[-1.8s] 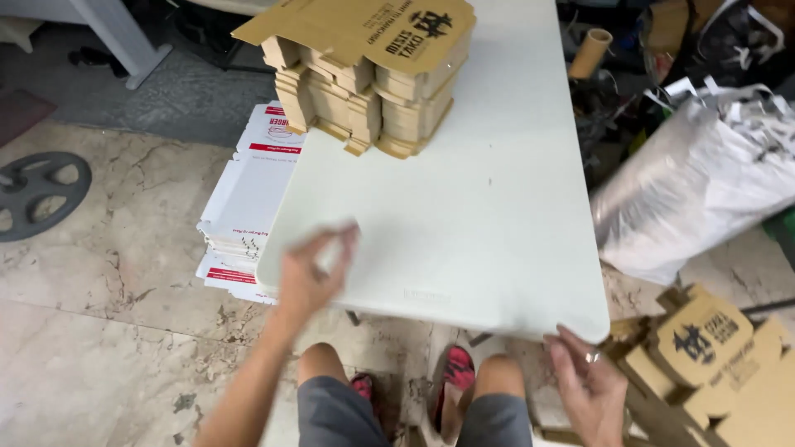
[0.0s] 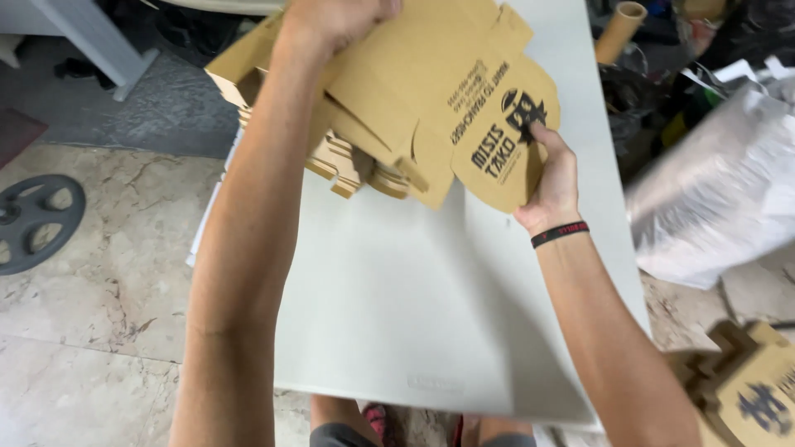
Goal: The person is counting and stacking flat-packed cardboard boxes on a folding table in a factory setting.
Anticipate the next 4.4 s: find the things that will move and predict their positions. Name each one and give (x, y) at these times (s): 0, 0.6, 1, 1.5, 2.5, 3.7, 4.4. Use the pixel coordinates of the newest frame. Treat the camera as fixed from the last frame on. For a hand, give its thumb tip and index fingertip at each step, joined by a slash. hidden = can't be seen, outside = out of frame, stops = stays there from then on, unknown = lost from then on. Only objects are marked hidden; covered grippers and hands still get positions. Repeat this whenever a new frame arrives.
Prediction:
bundle of flat brown printed cardboard boxes: (422, 93) (530, 313) (536, 383) (526, 322) (501, 278) (503, 281) (486, 302)
left hand: (388, 12)/(359, 10) (424, 306)/(410, 268) (393, 354)/(330, 301) (433, 312)/(396, 264) (419, 259)/(397, 273) (428, 266)/(412, 261) (420, 281)/(399, 304)
right hand: (531, 124)/(514, 113) (618, 264)/(606, 203) (517, 285)/(524, 240) (622, 333)/(663, 258) (592, 268)/(601, 242) (685, 262)/(633, 247) (639, 247)/(614, 258)

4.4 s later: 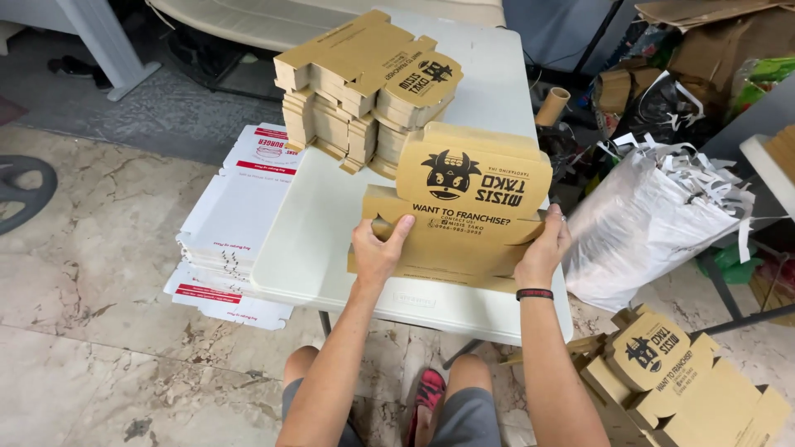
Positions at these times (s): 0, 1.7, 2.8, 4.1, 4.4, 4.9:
bundle of flat brown printed cardboard boxes: (457, 217) (468, 274) outside outside outside outside
left hand: (410, 219)/(392, 239) (259, 330)/(282, 288) outside/(298, 420) (339, 375)/(308, 408) (338, 389)/(301, 426) (294, 406)/(290, 444)
right hand: (553, 209)/(538, 217) (477, 257)/(550, 226) (389, 378)/(396, 389) (345, 424)/(381, 412) (339, 443)/(377, 422) (404, 405)/(401, 394)

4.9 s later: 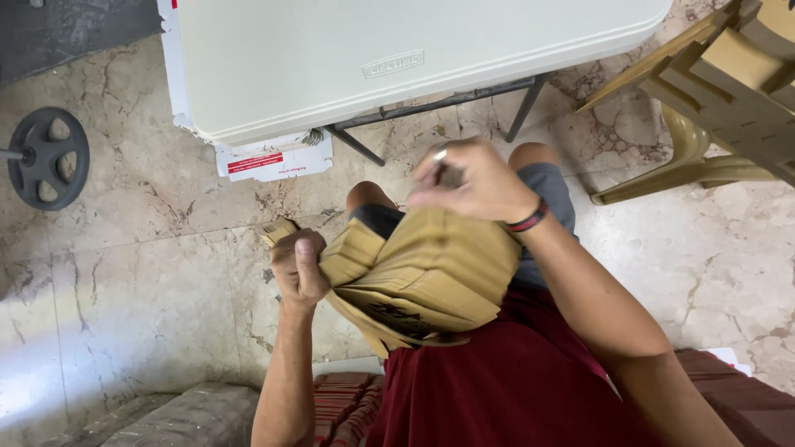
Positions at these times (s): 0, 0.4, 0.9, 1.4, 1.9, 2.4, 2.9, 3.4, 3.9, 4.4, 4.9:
bundle of flat brown printed cardboard boxes: (404, 279) (402, 291) (398, 301) (401, 289) (405, 287) (404, 286) (404, 283) (397, 287) stops
left hand: (302, 241)/(324, 271) (293, 251)/(320, 280) (286, 267)/(316, 292) (290, 265)/(307, 291) (289, 266)/(309, 292) (289, 266)/(306, 291) (292, 262)/(310, 289) (298, 268)/(319, 291) (302, 269)/(323, 294) (297, 274)/(319, 295) (297, 276)/(319, 297)
right hand: (418, 202)/(415, 191) (488, 289)/(472, 281) (480, 283)/(480, 290) (478, 248)/(451, 227) (479, 282)/(452, 255) (475, 270)/(451, 250) (478, 278)/(450, 245) (481, 277)/(457, 253) (474, 264)/(447, 254) (479, 285)/(450, 257) (482, 285)/(455, 261)

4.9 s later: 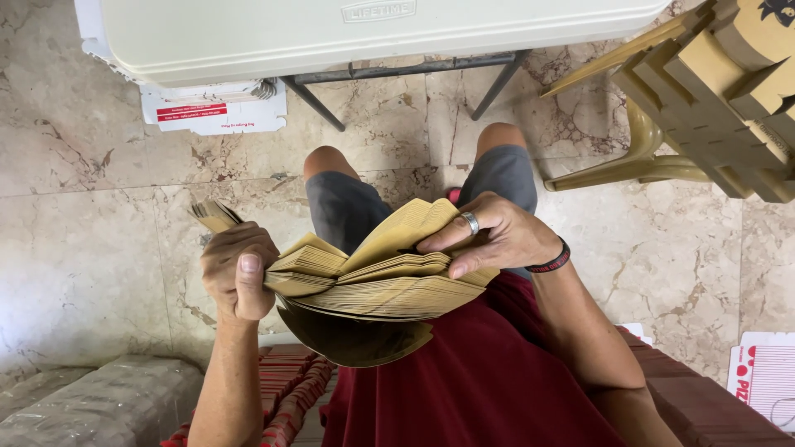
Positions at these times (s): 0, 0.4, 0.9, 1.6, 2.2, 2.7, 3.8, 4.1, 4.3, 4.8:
left hand: (248, 256)/(272, 279) (247, 255)/(272, 278) (251, 249)/(272, 276) (251, 247)/(274, 273) (251, 251)/(269, 278) (253, 248)/(273, 275) (252, 251)/(276, 275) (253, 249)/(274, 273) (254, 250)/(275, 273) (262, 245)/(271, 272)
right hand: (454, 275)/(429, 247) (456, 270)/(430, 243) (449, 255)/(414, 242) (454, 283)/(424, 247) (453, 272)/(427, 245) (452, 285)/(424, 245) (447, 274)/(425, 244) (446, 277)/(426, 248) (444, 266)/(426, 242) (452, 291)/(418, 236)

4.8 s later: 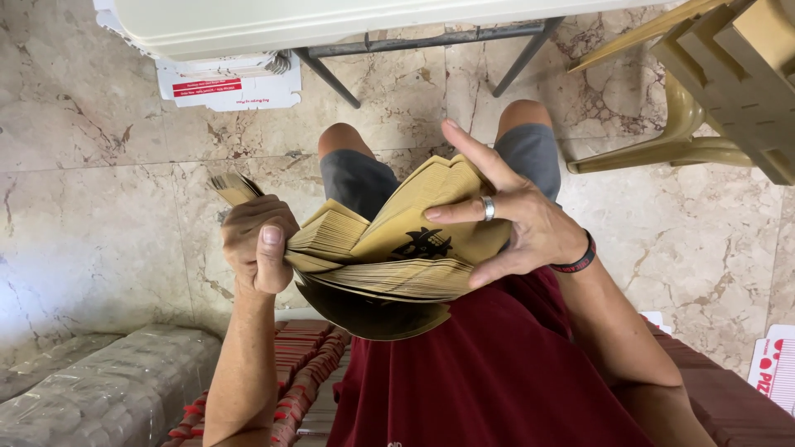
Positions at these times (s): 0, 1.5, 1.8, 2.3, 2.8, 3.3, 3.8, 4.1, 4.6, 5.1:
right hand: (467, 277)/(433, 219) (454, 269)/(435, 224) (446, 222)/(429, 229) (444, 272)/(425, 231) (447, 268)/(426, 231) (438, 225)/(417, 233) (442, 271)/(424, 229) (443, 267)/(425, 229) (441, 271)/(419, 242) (435, 271)/(418, 236)

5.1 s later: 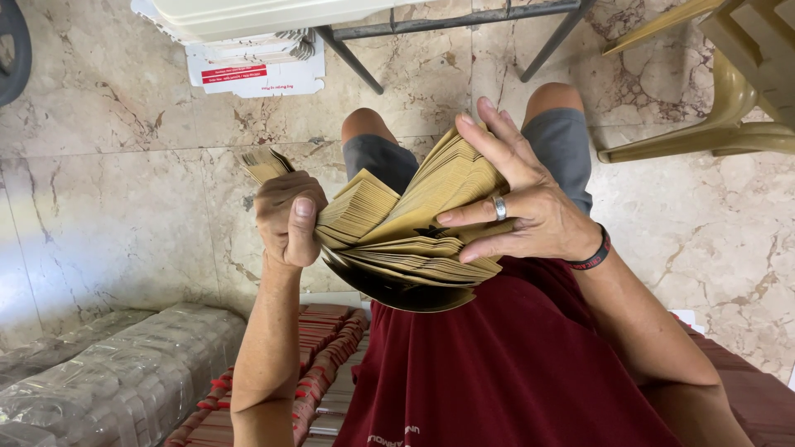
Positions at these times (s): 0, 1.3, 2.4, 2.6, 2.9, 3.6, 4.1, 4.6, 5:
right hand: (457, 254)/(442, 217) (453, 261)/(437, 225) (447, 266)/(432, 225) (448, 266)/(434, 227) (448, 255)/(434, 228) (445, 285)/(426, 229) (447, 276)/(429, 231) (445, 275)/(429, 233) (443, 257)/(431, 233)

